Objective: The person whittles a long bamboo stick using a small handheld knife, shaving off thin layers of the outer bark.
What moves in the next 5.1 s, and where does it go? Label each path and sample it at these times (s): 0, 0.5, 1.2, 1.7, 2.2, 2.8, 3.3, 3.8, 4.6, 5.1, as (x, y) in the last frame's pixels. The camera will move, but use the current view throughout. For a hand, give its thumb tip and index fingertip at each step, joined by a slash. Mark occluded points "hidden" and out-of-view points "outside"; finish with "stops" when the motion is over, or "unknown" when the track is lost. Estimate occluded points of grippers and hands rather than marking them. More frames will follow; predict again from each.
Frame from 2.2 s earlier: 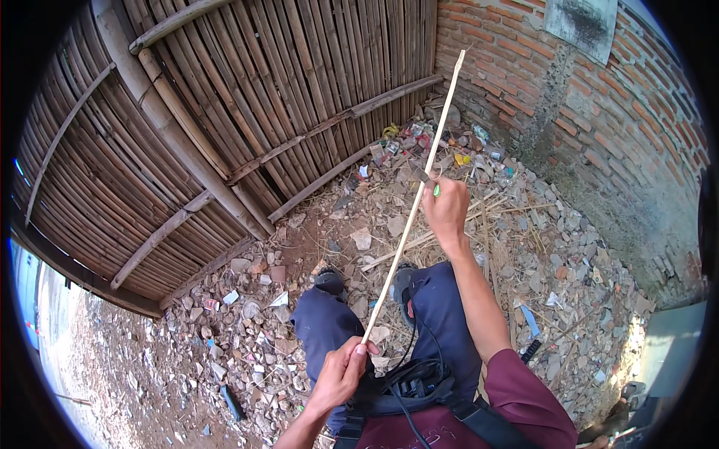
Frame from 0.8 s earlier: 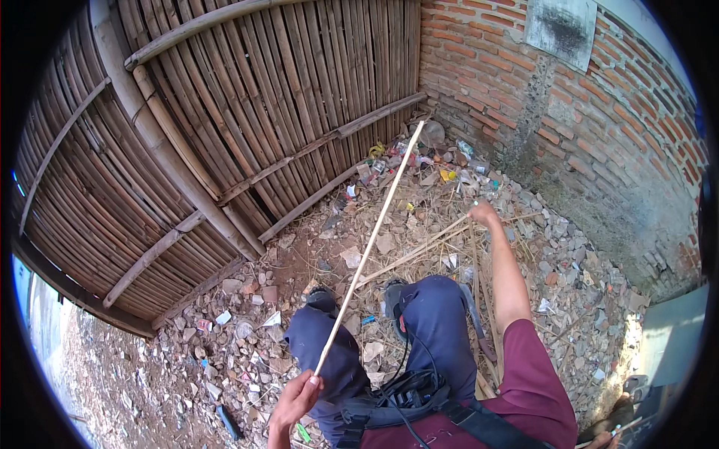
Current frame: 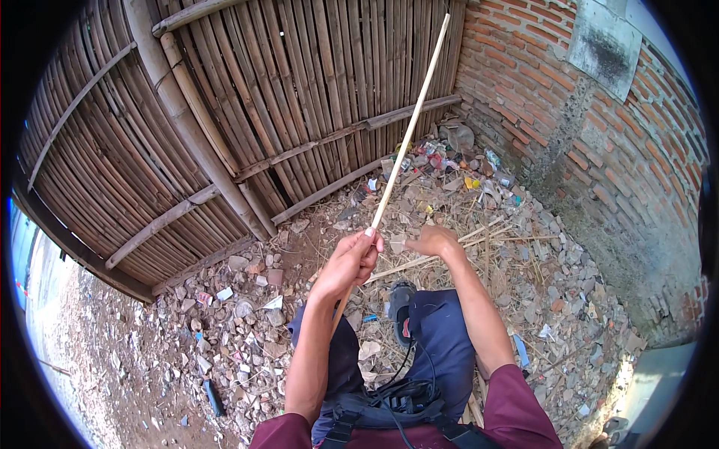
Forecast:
long thin bamboo stick: (395, 171) (389, 157) (409, 144) (412, 135) (404, 133) (424, 163) (409, 148) (412, 160) (401, 191) (389, 229)
small knife with green handle: (438, 206) (409, 197) (390, 217) (395, 205) (384, 215) (426, 175) (383, 221) (417, 174) (417, 184) (434, 177)
left hand: (371, 228)/(379, 250) (370, 233)/(373, 246) (378, 240)/(372, 246) (379, 242)/(372, 245) (373, 240)/(367, 242) (382, 261)/(377, 266) (373, 247)/(370, 252) (370, 267)/(367, 273) (351, 309)/(345, 313) (328, 352)/(323, 355)
right hand: (407, 242)/(426, 239) (413, 200)/(421, 195) (398, 215)/(393, 208) (405, 193)/(402, 193) (392, 211)/(389, 203) (425, 178)/(425, 170) (386, 209)/(386, 210) (415, 180)/(412, 172) (412, 175)/(409, 176) (433, 177)/(430, 168)

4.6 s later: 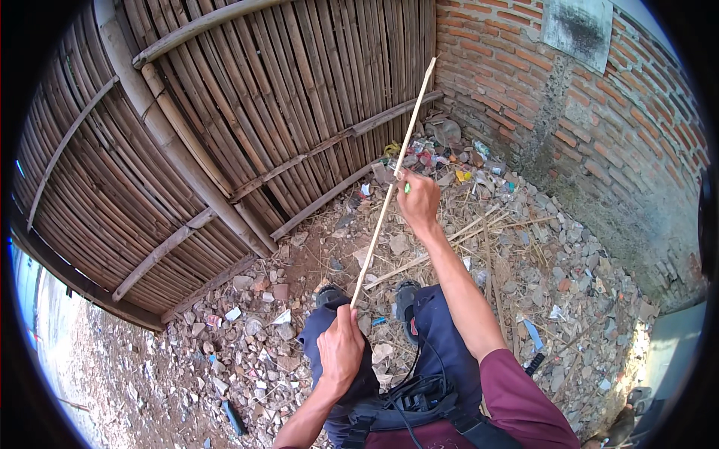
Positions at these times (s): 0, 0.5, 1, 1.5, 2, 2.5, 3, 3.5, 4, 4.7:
long thin bamboo stick: (390, 193) (383, 232) (381, 277) (361, 225) (392, 196) (377, 165) (369, 161) (363, 162) (384, 179) (386, 185)
small knife with green handle: (406, 185) (422, 176) (446, 171) (409, 178) (422, 181) (373, 234) (365, 245) (365, 235) (401, 191) (395, 197)
left hand: (355, 314)/(350, 319) (339, 359)/(334, 362) (324, 394)/(319, 380) (331, 341)/(333, 346) (354, 298)/(362, 305) (350, 266)/(364, 275) (351, 266)/(356, 274) (347, 268)/(346, 274) (355, 293)/(354, 297) (347, 318)/(346, 320)
right hand: (400, 177)/(397, 178) (421, 176)/(417, 168) (444, 178)/(442, 173) (398, 186)/(383, 186) (401, 183)/(389, 182) (375, 231)/(373, 230) (370, 243)/(367, 236) (367, 227)/(369, 228) (403, 194)/(398, 187) (399, 186)/(398, 191)

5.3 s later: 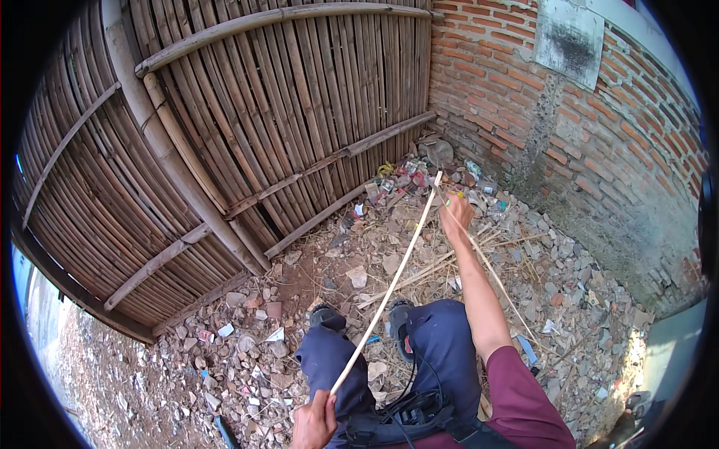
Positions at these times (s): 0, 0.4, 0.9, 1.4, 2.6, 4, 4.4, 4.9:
long thin bamboo stick: (393, 285) (363, 301) (329, 202) (382, 179) (384, 190) (396, 201) (376, 186) (374, 190)
small knife with green handle: (444, 199) (492, 239) (470, 238) (422, 235) (402, 219) (398, 238) (366, 279) (373, 253)
left hand: (331, 401)/(330, 393) (315, 407)/(313, 402) (312, 334)/(314, 343) (350, 290)/(357, 305) (361, 311)/(356, 315) (366, 328)/(361, 327) (354, 309)/(351, 304) (354, 315)/(352, 311)
right hand: (447, 201)/(446, 195) (484, 242)/(490, 244) (470, 318)/(468, 323) (411, 234)/(408, 240) (399, 221)/(398, 221) (402, 226)/(399, 220) (365, 269)/(368, 268) (373, 244)/(376, 245)

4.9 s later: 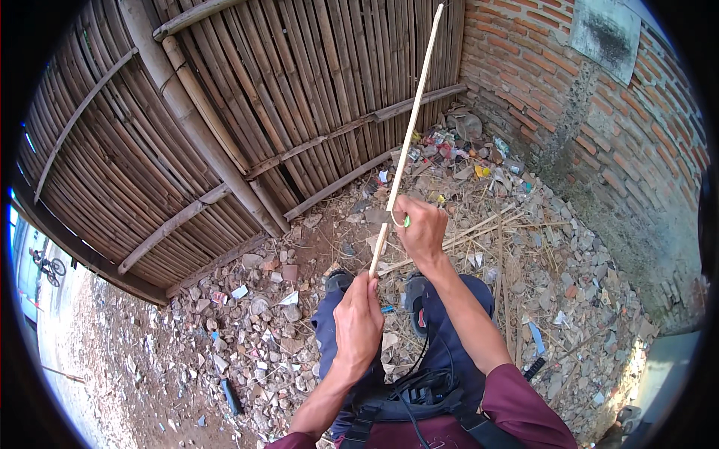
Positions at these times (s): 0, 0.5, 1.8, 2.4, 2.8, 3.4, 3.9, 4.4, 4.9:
long thin bamboo stick: (404, 153) (427, 222) (420, 179) (410, 163) (411, 162) (410, 169) (401, 193) (389, 168) (395, 166)
small knife with green handle: (398, 219) (461, 164) (437, 196) (392, 237) (391, 244) (400, 226) (426, 204) (385, 241) (380, 247)
left hand: (373, 283)/(371, 278) (365, 351)/(364, 346) (367, 275)/(365, 271) (374, 261)/(381, 262) (379, 265)/(376, 264) (379, 276)/(376, 275) (365, 297)/(364, 296) (371, 270)/(371, 261) (371, 266)/(370, 261)
right hand: (398, 210)/(402, 211) (454, 166)/(453, 168) (414, 202)/(400, 200) (394, 237)/(391, 231) (393, 236)/(393, 232) (402, 216)/(404, 216) (426, 201)/(425, 194) (386, 234)/(387, 231) (384, 244)/(382, 233)

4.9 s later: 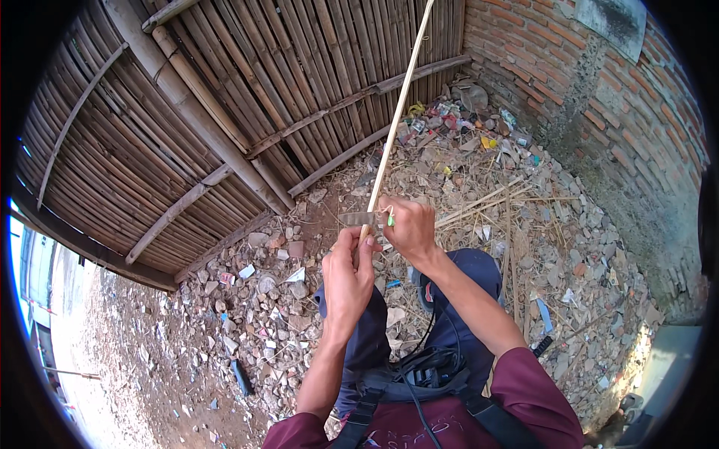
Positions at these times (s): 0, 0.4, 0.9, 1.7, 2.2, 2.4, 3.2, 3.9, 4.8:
long thin bamboo stick: (392, 134) (393, 134) (413, 140) (393, 134) (402, 136) (405, 138) (427, 186) (400, 154) (421, 186)
small knife with green handle: (381, 219) (382, 218) (412, 170) (388, 212) (389, 214) (394, 204) (451, 132) (396, 208) (448, 137)
left hand: (370, 239)/(369, 234) (371, 239)/(369, 235) (377, 258)/(374, 250) (370, 245)/(367, 242) (375, 249)/(372, 239) (376, 255)/(374, 243) (369, 321)/(370, 310) (369, 288)/(375, 278) (366, 327)/(369, 316)
right hand: (384, 216)/(382, 205) (384, 210)/(385, 202) (413, 166)/(413, 160) (388, 204)/(390, 205) (389, 205)/(390, 204) (396, 196)/(397, 196) (449, 136)/(444, 141) (394, 200)/(394, 201) (445, 138)/(441, 142)

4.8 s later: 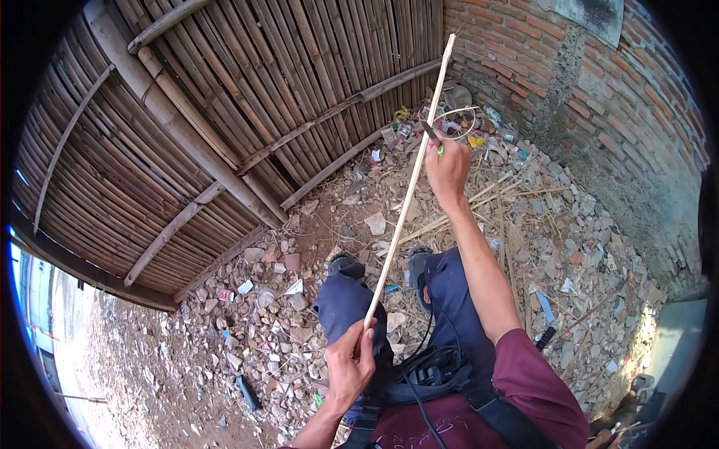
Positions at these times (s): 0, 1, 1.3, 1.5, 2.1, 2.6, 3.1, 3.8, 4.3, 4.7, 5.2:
long thin bamboo stick: (411, 190) (385, 206) (385, 202) (376, 203) (373, 205) (381, 205) (385, 193) (347, 208) (371, 186) (377, 190) (391, 193)
small knife with green handle: (435, 139) (424, 169) (426, 172) (426, 183) (379, 238) (387, 229) (395, 203) (388, 246) (377, 253) (393, 228) (391, 232)
left hand: (367, 331)/(369, 320) (366, 315)/(372, 314) (369, 300)/(363, 289) (365, 292)/(369, 288) (360, 281)/(369, 279) (366, 288)/(371, 286) (364, 313)/(364, 307) (345, 304)/(350, 295) (361, 283)/(361, 277) (367, 282)/(359, 272) (378, 290)/(365, 286)
right hand: (432, 141)/(428, 145) (399, 183)/(385, 182) (398, 182)/(390, 182) (404, 183)/(393, 181) (385, 229)/(386, 227) (388, 222)/(389, 216) (397, 194)/(401, 194) (392, 238)/(390, 237) (383, 243)/(385, 242) (396, 223)/(399, 223) (395, 225)/(398, 221)

